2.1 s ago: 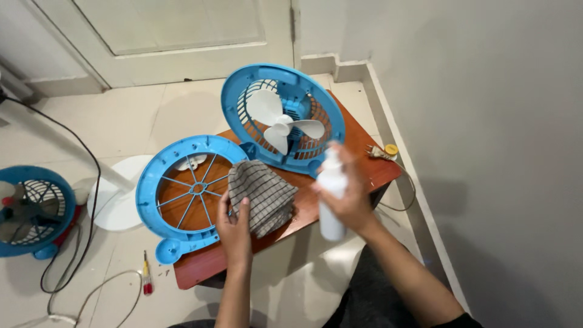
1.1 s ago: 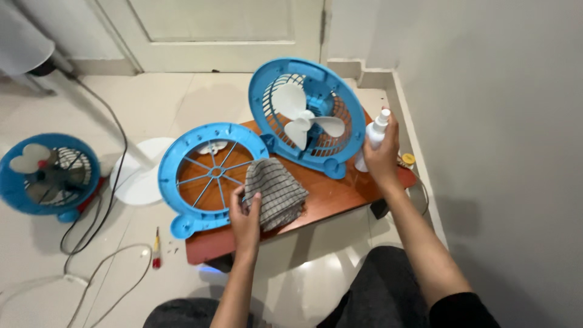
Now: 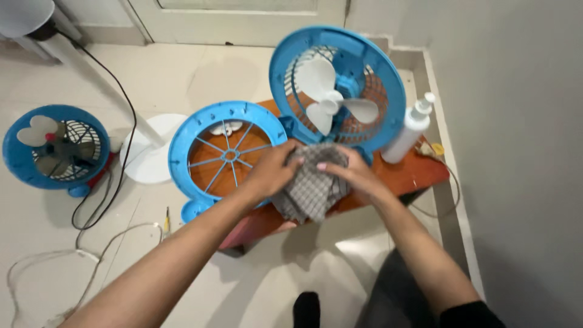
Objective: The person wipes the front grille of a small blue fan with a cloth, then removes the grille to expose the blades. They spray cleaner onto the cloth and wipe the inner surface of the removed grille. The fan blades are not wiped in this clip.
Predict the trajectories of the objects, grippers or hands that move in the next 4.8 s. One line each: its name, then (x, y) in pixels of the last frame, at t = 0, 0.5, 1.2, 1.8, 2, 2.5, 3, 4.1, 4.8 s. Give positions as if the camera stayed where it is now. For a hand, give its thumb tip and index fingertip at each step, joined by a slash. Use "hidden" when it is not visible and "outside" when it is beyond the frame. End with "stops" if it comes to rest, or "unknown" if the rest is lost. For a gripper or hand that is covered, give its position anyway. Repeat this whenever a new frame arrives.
grey checked cloth: (312, 182) (322, 154) (311, 151) (325, 150) (324, 156) (339, 145) (320, 142) (304, 160) (320, 154)
blue front fan grille: (230, 156) (239, 139) (241, 140) (236, 144) (236, 143) (233, 145) (232, 145) (231, 146) (230, 149)
left hand: (304, 158)/(305, 150) (290, 149)/(289, 134) (292, 154)/(278, 126) (291, 167)/(280, 139) (291, 165)/(281, 139) (288, 171)/(279, 140) (289, 172)/(279, 141) (287, 175)/(277, 140) (275, 190)/(278, 158)
right hand: (320, 167)/(316, 152) (320, 131)/(319, 122) (315, 155)/(307, 130) (307, 165)/(291, 145) (305, 168)/(291, 152) (301, 159)/(288, 150) (310, 157)/(290, 142) (305, 154)/(288, 138) (326, 151)/(306, 133)

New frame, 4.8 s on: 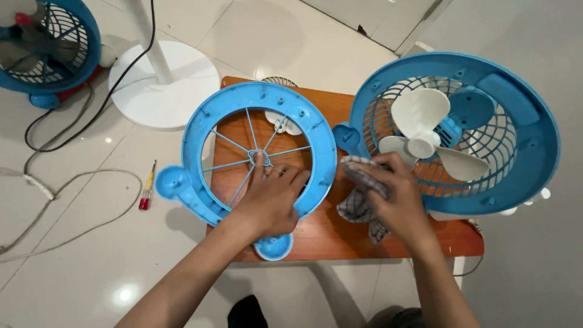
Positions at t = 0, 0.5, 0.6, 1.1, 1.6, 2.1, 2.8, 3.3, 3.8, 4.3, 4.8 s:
grey checked cloth: (363, 194) (337, 204) (338, 207) (369, 200) (346, 201) (375, 212) (344, 208) (364, 224) (330, 229) (377, 196) (377, 206)
blue front fan grille: (258, 157) (258, 155) (259, 156) (264, 153) (267, 152) (268, 155) (268, 152) (269, 151) (270, 151) (264, 150) (269, 151)
left hand: (293, 211)/(304, 173) (312, 216)/(304, 163) (311, 218)/(306, 166) (303, 223)/(307, 177) (311, 225)/(308, 182) (309, 227)/(309, 183) (305, 225)/(309, 185) (303, 226)/(307, 185) (306, 226)/(304, 186) (308, 220)/(302, 183) (310, 223)/(305, 184)
right hand: (370, 192)/(355, 164) (330, 212)/(313, 188) (334, 213)/(315, 190) (318, 215)/(309, 209) (351, 198)/(344, 163) (326, 213)/(316, 198) (343, 201)/(326, 176) (311, 226)/(306, 204) (321, 227)/(305, 207) (323, 210)/(310, 196) (323, 219)/(312, 203)

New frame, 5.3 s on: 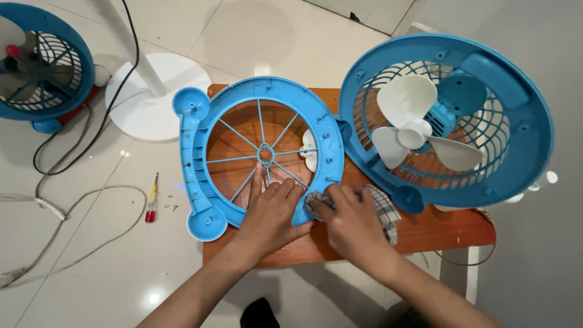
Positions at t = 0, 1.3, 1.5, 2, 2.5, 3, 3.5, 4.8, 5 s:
grey checked cloth: (375, 210) (376, 208) (338, 231) (388, 189) (380, 194) (376, 207) (375, 203) (382, 212) (381, 212)
left hand: (309, 224)/(303, 187) (304, 229)/(299, 196) (300, 229)/(292, 199) (320, 217)/(305, 167) (314, 221)/(307, 182) (310, 222)/(309, 184) (311, 230)/(311, 190) (308, 235)/(313, 188) (306, 233)/(313, 189)
right hand: (327, 219)/(312, 201) (333, 205)/(319, 186) (328, 208)/(310, 190) (337, 195)/(322, 174) (321, 209)/(317, 195) (319, 219)/(317, 204) (327, 221)/(310, 206) (322, 216)/(317, 206) (320, 208)/(318, 202)

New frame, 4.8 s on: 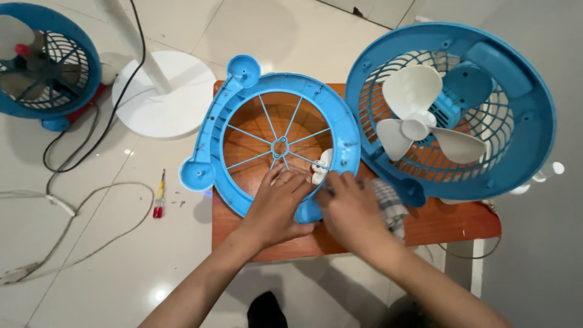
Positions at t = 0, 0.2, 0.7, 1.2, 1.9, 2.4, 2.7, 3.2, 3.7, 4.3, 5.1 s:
grey checked cloth: (386, 206) (385, 206) (392, 202) (372, 208) (390, 205) (390, 220) (379, 216) (399, 197) (397, 202) (396, 202) (388, 221)
left hand: (312, 229)/(318, 183) (311, 227)/(317, 183) (313, 228)/(316, 186) (310, 223)/(311, 186) (315, 220)/(312, 183) (316, 227)/(311, 189) (304, 233)/(305, 195) (320, 226)/(311, 181) (318, 223)/(313, 188) stops
right hand: (327, 210)/(322, 200) (324, 202)/(322, 196) (329, 199)/(330, 196) (369, 181)/(351, 163) (341, 213)/(328, 201) (343, 216)/(325, 209) (377, 193)/(359, 172) (333, 195)/(323, 188) (333, 190)/(328, 185) (330, 194)/(325, 188) (329, 219)/(326, 210)

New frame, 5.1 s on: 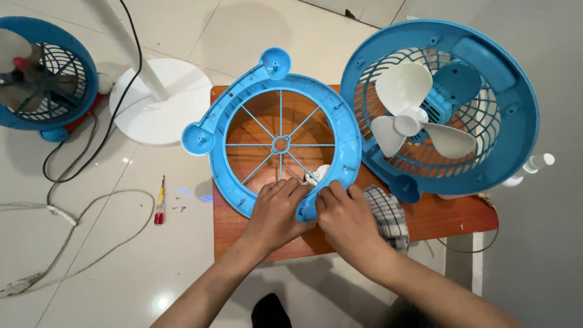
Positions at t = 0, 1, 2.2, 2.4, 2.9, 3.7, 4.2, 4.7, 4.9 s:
grey checked cloth: (386, 216) (366, 207) (389, 198) (386, 212) (392, 224) (387, 228) (385, 213) (359, 232) (354, 230)
blue front fan grille: (281, 144) (281, 145) (276, 145) (285, 143) (293, 144) (292, 142) (288, 141) stops
left hand: (314, 221)/(312, 189) (316, 225)/(312, 190) (321, 221)/(311, 172) (314, 222)/(315, 183) (321, 220)/(321, 184) (322, 220)/(321, 187) stops
right hand: (328, 216)/(325, 208) (361, 184)/(346, 170) (331, 218)/(319, 204) (329, 227)/(318, 214) (332, 223)/(328, 211) (356, 203)/(342, 191) (330, 216)/(322, 196) (330, 207)/(323, 194) (321, 213)/(314, 200)

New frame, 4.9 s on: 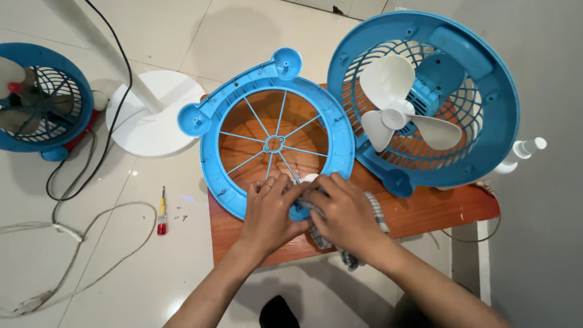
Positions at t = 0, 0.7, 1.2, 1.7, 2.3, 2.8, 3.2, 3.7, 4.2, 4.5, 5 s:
grey checked cloth: (346, 226) (355, 227) (344, 223) (348, 218) (350, 211) (345, 214) (347, 211) (347, 219) (368, 211) (351, 212) (345, 212)
left hand: (311, 222)/(308, 187) (312, 220)/(306, 184) (313, 218)/(302, 183) (320, 220)/(310, 178) (325, 214)/(312, 183) (321, 220)/(310, 187) (326, 216)/(313, 185) (324, 220)/(313, 191) (319, 224)/(312, 189) (314, 225)/(309, 183) (315, 224)/(304, 187)
right hand: (313, 212)/(305, 198) (320, 203)/(307, 194) (334, 198)/(319, 180) (332, 215)/(324, 187) (336, 207)/(327, 181) (336, 212)/(325, 190) (341, 208)/(330, 183) (343, 210)/(329, 188) (372, 191)/(359, 171) (343, 205)/(335, 182) (335, 204)/(323, 186)

